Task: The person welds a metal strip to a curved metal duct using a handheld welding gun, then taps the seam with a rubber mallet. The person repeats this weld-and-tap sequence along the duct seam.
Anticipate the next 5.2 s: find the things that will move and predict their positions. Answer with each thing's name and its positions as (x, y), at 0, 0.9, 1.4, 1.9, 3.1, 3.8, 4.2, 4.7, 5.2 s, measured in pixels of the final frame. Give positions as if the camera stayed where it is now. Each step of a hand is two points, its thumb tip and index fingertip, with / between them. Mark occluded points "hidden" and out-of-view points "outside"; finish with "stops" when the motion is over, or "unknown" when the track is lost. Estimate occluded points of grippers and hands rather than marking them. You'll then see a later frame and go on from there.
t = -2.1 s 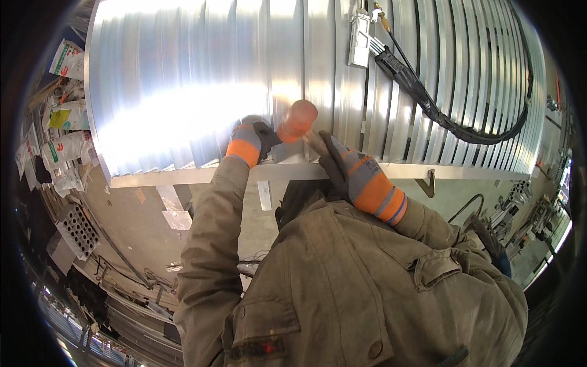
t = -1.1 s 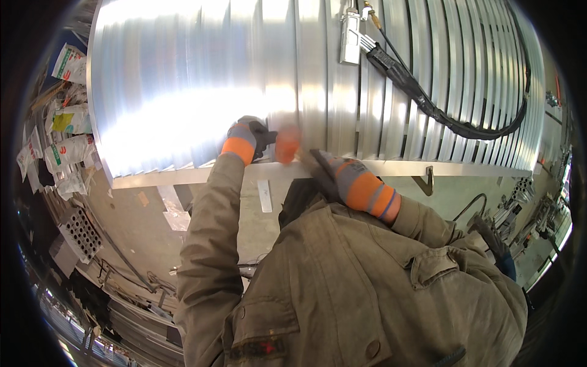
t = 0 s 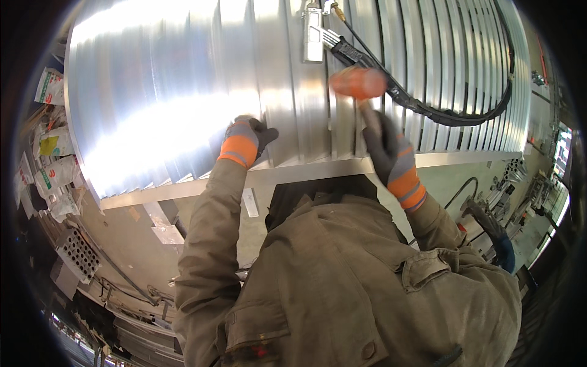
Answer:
orange rubber mallet with wooden handle: (360, 91) (428, 15) (425, 3) stops
silver handheld welding gun with black cable: (314, 35) (314, 35) (314, 35) (314, 35) (300, 141) (298, 137) stops
right hand: (369, 130)/(375, 113) (432, 35)/(440, 27) (396, 18)/outside (340, 60)/(338, 31) (318, 162)/(312, 145) (324, 149)/(322, 135) (318, 145)/(323, 139) (314, 152)/(318, 137) (313, 153)/(306, 144)

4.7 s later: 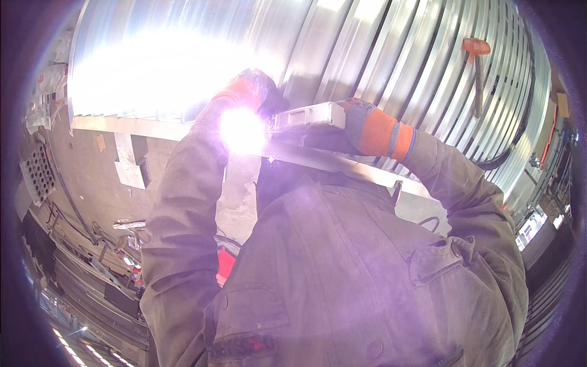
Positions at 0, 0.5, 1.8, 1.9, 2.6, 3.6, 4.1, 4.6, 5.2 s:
silver handheld welding gun with black cable: (306, 119) (308, 118) (305, 120) (304, 120) (303, 120) (344, 126) stops
left hand: (284, 106)/(269, 112) (282, 108)/(268, 110) (285, 102)/(269, 109) (286, 102)/(269, 109) (283, 98)/(271, 100) (286, 106)/(268, 111) stops
right hand: (322, 139)/(327, 126) (320, 141)/(314, 128) (312, 147)/(323, 128) (312, 147)/(321, 128) (317, 148)/(321, 125) (358, 149)/(351, 132) (356, 152)/(348, 135) (360, 148)/(352, 129) (352, 149)/(350, 137)

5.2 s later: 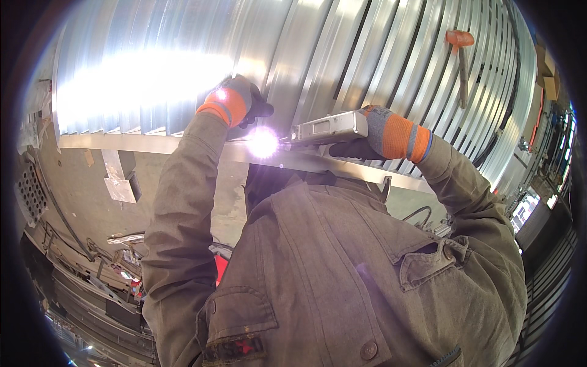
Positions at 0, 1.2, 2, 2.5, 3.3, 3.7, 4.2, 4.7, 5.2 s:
silver handheld welding gun with black cable: (328, 129) (332, 129) (319, 126) (402, 198) (489, 210) (399, 184) (331, 131) (326, 126) (324, 125)
left hand: (266, 110)/(250, 117) (269, 109)/(254, 113) (274, 104)/(255, 109) (270, 102)/(257, 103) (289, 96)/(262, 103) (180, 85)/(176, 86) (173, 147)/(183, 136) stops
right hand: (338, 150)/(336, 137) (341, 151)/(344, 138) (329, 155)/(340, 134) (398, 221)/(396, 200) (483, 216)/(493, 207) (404, 197)/(405, 176) (338, 158)/(328, 138) (332, 149)/(324, 132) (334, 151)/(323, 134)

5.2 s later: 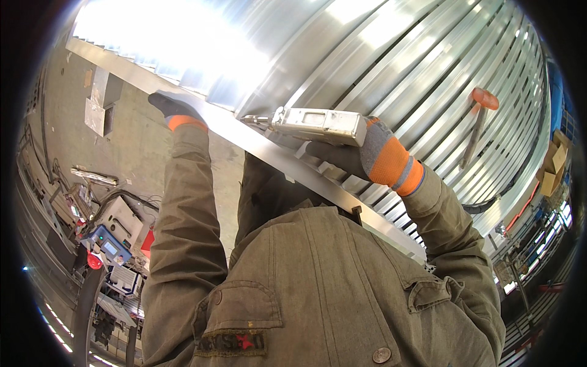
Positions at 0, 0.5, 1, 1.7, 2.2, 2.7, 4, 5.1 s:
silver handheld welding gun with black cable: (316, 124) (317, 123) (318, 124) (321, 124) (322, 125) (323, 125) (373, 181) (355, 160)
left hand: (158, 98)/(175, 92) (160, 99)/(174, 93) (160, 95)/(167, 95) (192, 102)/(179, 103) (193, 115)/(183, 109) (194, 116)/(189, 113) (278, 84)/(272, 81) (291, 102)/(276, 97)
right hand: (316, 155)/(311, 134) (320, 152)/(314, 131) (317, 154)/(311, 131) (322, 154)/(313, 131) (323, 155)/(319, 134) (323, 156)/(321, 134) (364, 201)/(368, 182) (350, 184)/(351, 164)

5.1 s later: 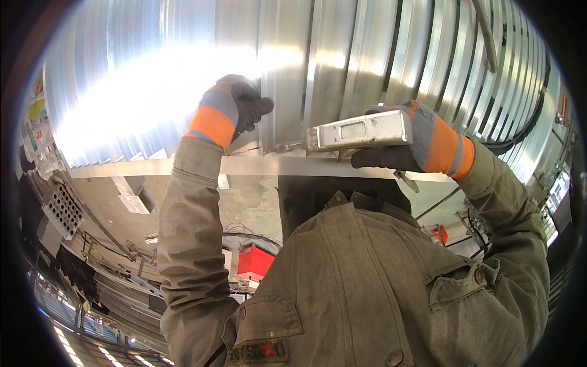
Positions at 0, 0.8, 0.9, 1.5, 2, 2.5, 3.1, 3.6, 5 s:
silver handheld welding gun with black cable: (358, 132) (348, 133) (349, 133) (349, 134) (348, 134) (350, 133) (354, 132) (355, 132) (342, 141)
left hand: (270, 105)/(255, 108) (273, 98)/(256, 113) (273, 98)/(256, 113) (265, 104)/(256, 105) (262, 102)/(250, 118) (266, 101)/(254, 113) (268, 104)/(254, 107) (269, 97)/(257, 102) (185, 112)/(189, 108)

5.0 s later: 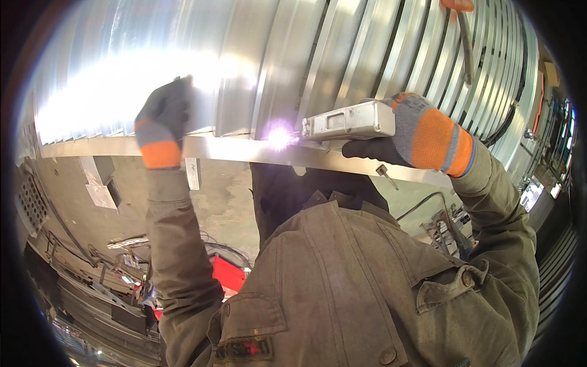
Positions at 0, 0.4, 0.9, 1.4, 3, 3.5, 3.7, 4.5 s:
orange rubber mallet with wooden handle: (461, 16) (461, 16) (461, 16) (461, 16) (471, 43) (387, 137) (354, 150) (348, 146)
silver handheld welding gun with black cable: (346, 122) (334, 116) (397, 116) (445, 151) (399, 81) stops
left hand: (179, 87)/(181, 86) (138, 145)/(128, 145) (259, 121)/(256, 114) (302, 109)/(284, 108) (300, 112)/(283, 120) (299, 115)/(279, 115) stops
right hand: (355, 155)/(350, 130) (350, 149)/(331, 130) (391, 151)/(385, 122) (426, 177)/(426, 149) (455, 38)/(461, 36) (372, 185)/(368, 162) (355, 187)/(353, 162) (344, 194)/(352, 169)

